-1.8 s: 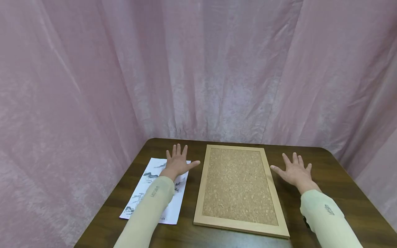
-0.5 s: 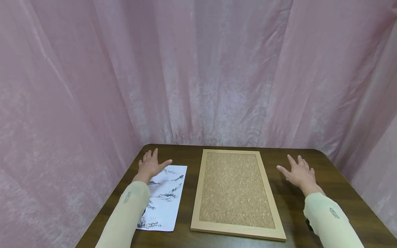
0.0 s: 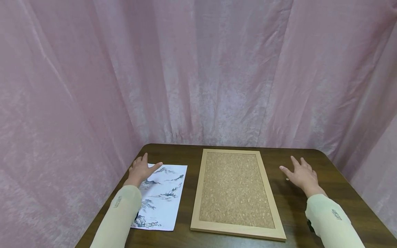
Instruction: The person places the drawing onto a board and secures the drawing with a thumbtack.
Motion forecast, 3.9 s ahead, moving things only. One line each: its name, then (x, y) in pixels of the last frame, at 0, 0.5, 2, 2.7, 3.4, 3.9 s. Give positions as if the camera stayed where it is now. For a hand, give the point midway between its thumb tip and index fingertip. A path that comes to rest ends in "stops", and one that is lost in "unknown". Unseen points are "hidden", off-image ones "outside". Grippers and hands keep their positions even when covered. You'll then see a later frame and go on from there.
ink landscape drawing on white paper: (156, 195) (156, 195) (156, 195) (157, 196) (158, 195) (159, 181)
left hand: (152, 158) (146, 164) (139, 183) (140, 186) (137, 184) (138, 171)
right hand: (284, 161) (286, 162) (288, 167) (285, 176) stops

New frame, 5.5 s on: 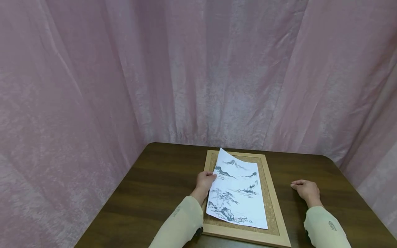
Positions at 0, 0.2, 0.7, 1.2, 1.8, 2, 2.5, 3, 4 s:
small metal thumbtack: hidden hidden hidden hidden hidden (287, 179) (278, 169) (267, 166) (241, 161)
left hand: (214, 174) (214, 175) (214, 176) (211, 174) (215, 184) (215, 186) unknown
right hand: (290, 183) (288, 182) (288, 183) (289, 183) (289, 180) (286, 177) (276, 169) (266, 164) (239, 160)

